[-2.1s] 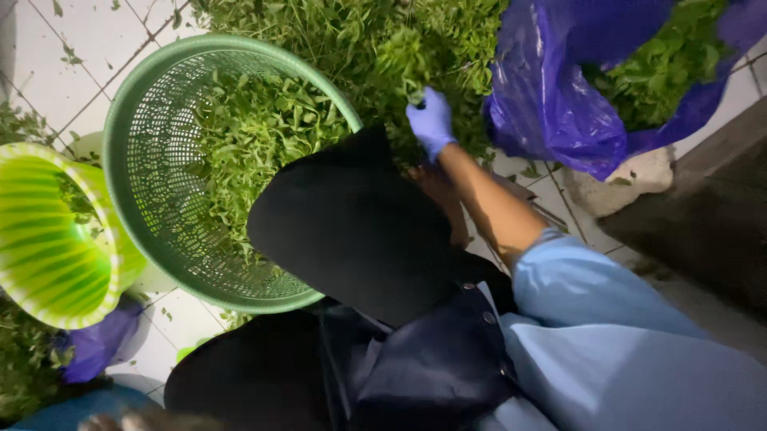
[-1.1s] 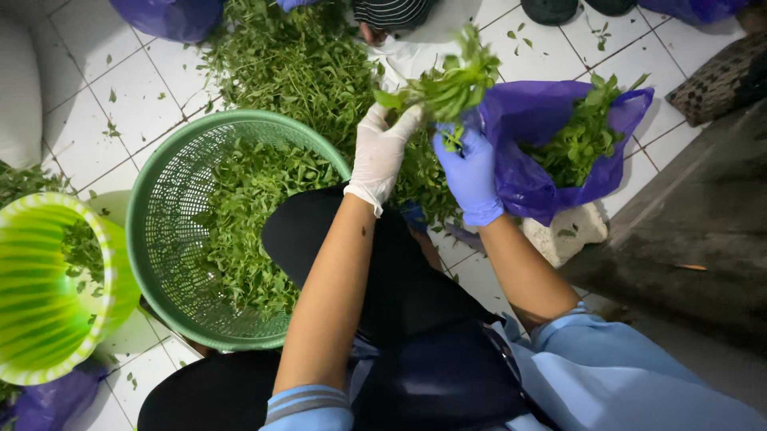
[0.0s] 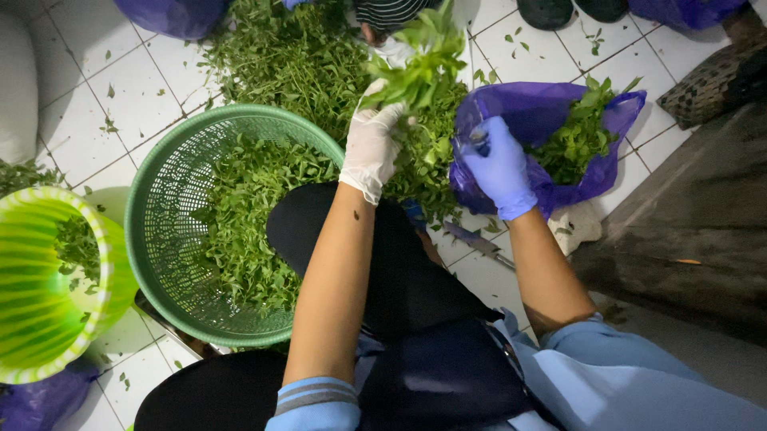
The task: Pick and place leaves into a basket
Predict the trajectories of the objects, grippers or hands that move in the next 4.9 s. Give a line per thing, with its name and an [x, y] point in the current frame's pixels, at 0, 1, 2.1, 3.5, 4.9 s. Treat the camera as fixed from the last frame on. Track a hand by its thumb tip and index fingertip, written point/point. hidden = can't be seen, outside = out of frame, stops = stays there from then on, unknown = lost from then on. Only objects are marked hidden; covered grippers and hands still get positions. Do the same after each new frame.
small bunch of leafy stems: [422, 66] [451, 81] [452, 87] [400, 89] [424, 109]
handful of plucked leaves: hidden hidden hidden [513, 88] [509, 114]
left hand: [407, 106]/[389, 81] [428, 107]/[427, 99] [412, 139]/[441, 109] [402, 120]/[398, 96] [445, 134]/[431, 158]
right hand: [466, 156]/[477, 145] [456, 127]/[450, 125] [475, 98]/[461, 91] [524, 87]/[514, 83] [514, 95]/[498, 107]

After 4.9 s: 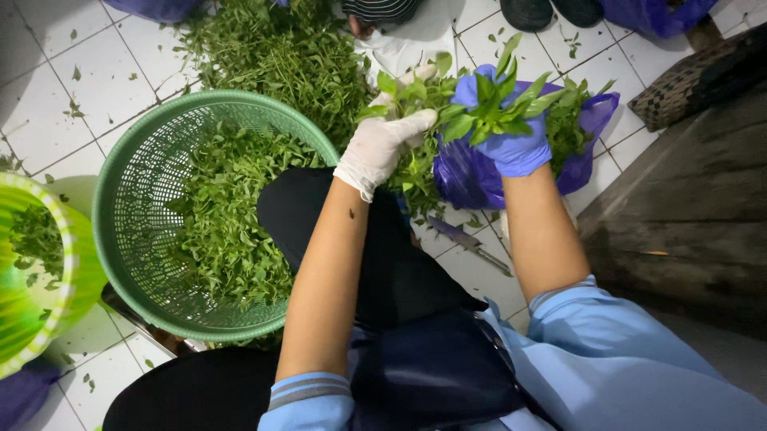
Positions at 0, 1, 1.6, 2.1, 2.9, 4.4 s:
small bunch of leafy stems: [413, 98] [392, 69] [394, 91] [400, 94] [395, 100] [388, 82]
handful of plucked leaves: [497, 105] [157, 219] hidden hidden hidden hidden
left hand: [434, 123]/[420, 148] [398, 75]/[407, 80] [388, 83]/[398, 100] [412, 91]/[419, 107] [408, 96]/[406, 118] [402, 100]/[399, 97]
right hand: [502, 86]/[487, 98] [226, 195]/[169, 149] [421, 98]/[439, 53] [453, 71]/[453, 47] [431, 104]/[420, 95] [492, 83]/[482, 65]

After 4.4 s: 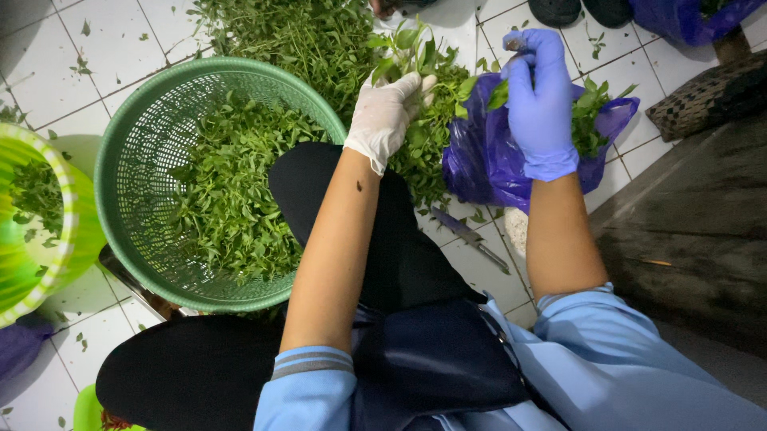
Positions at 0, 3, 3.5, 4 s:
small bunch of leafy stems: [410, 60] [238, 208] outside hidden
left hand: [422, 80]/[419, 77] [260, 240]/[243, 196] outside outside

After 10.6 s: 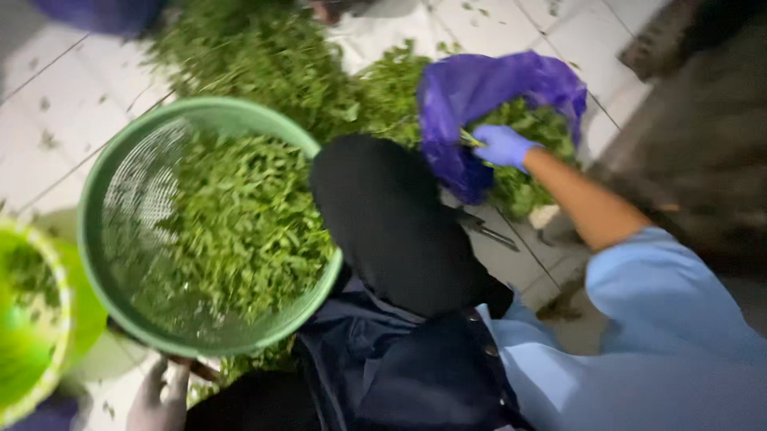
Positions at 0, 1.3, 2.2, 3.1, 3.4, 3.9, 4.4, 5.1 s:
large bunch of leafy stems: [527, 162] [555, 177] [599, 216] [526, 82] [522, 82] [381, 160] [117, 305] [138, 317]
purple plastic bag of greens: [497, 114] [497, 114] [511, 120] [499, 207] stops
left hand: [184, 366]/[176, 358] [421, 129]/[429, 103] [497, 175]/[507, 168] [423, 152]/[411, 115] [193, 286]/[173, 251] [103, 349]/[120, 338] [123, 358]/[174, 319] [196, 337]/[182, 327]
right hand: [470, 158]/[472, 152] [548, 112]/[557, 121] [519, 189]/[526, 192] [580, 53]/[589, 81] [587, 51]/[607, 68] unknown

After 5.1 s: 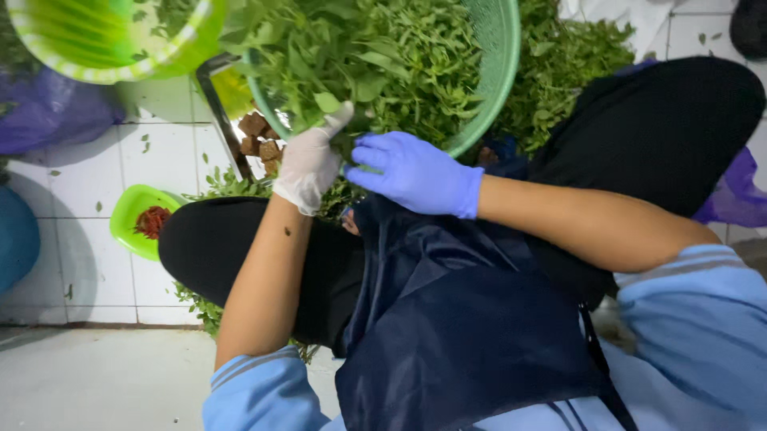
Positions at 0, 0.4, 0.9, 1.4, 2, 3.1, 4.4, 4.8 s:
large bunch of leafy stems: [318, 60] [320, 53] [353, 37] [294, 57] [291, 49] [334, 48] [314, 56] [318, 54]
left hand: [348, 115]/[334, 101] [347, 109]/[354, 105] [367, 105]/[370, 104] [358, 106]/[359, 90] [371, 106]/[353, 84] [385, 103]/[391, 101] [378, 109]/[355, 101] [383, 109]/[369, 99]
right hand: [358, 186]/[352, 177] [420, 94]/[409, 82] [414, 90]/[425, 75] [413, 56]/[416, 42] [438, 36]/[436, 22] [407, 71]/[405, 66] [378, 108]/[375, 100] [392, 74]/[414, 100]

